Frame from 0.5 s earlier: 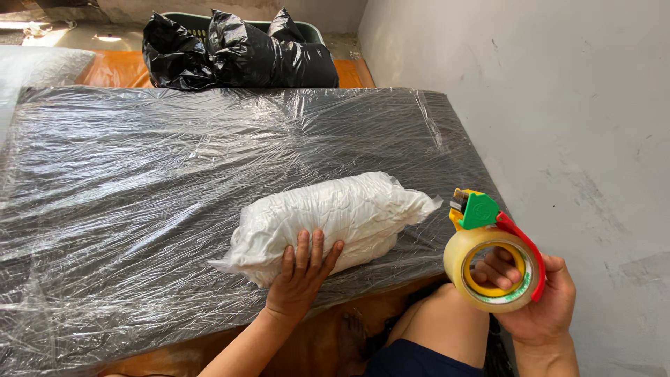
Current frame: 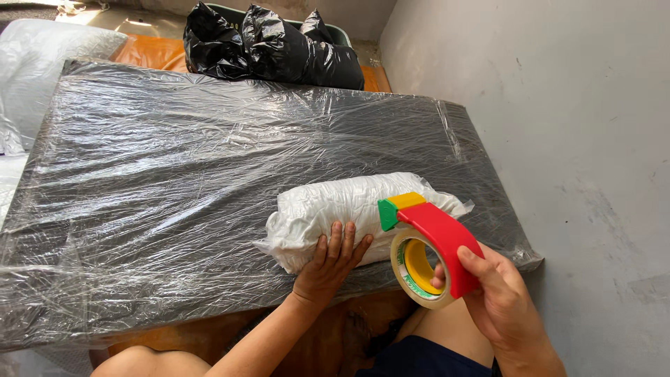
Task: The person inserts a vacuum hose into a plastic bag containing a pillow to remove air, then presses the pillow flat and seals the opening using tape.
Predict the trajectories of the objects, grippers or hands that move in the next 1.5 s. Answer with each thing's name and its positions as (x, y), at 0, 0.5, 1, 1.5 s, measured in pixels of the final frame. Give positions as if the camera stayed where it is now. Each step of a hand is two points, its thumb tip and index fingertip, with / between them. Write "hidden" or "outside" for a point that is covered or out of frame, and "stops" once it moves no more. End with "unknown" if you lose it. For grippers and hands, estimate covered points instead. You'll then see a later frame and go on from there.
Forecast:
red tape dispenser with clear tape: (429, 249) (395, 242) (388, 248) (385, 286)
left hand: (354, 255)/(369, 238) (352, 253)/(365, 233) (348, 251)/(356, 224) (343, 234)/(350, 206)
right hand: (463, 248)/(438, 234) (400, 243)/(394, 242) (390, 259)/(389, 253) (385, 305)/(382, 290)

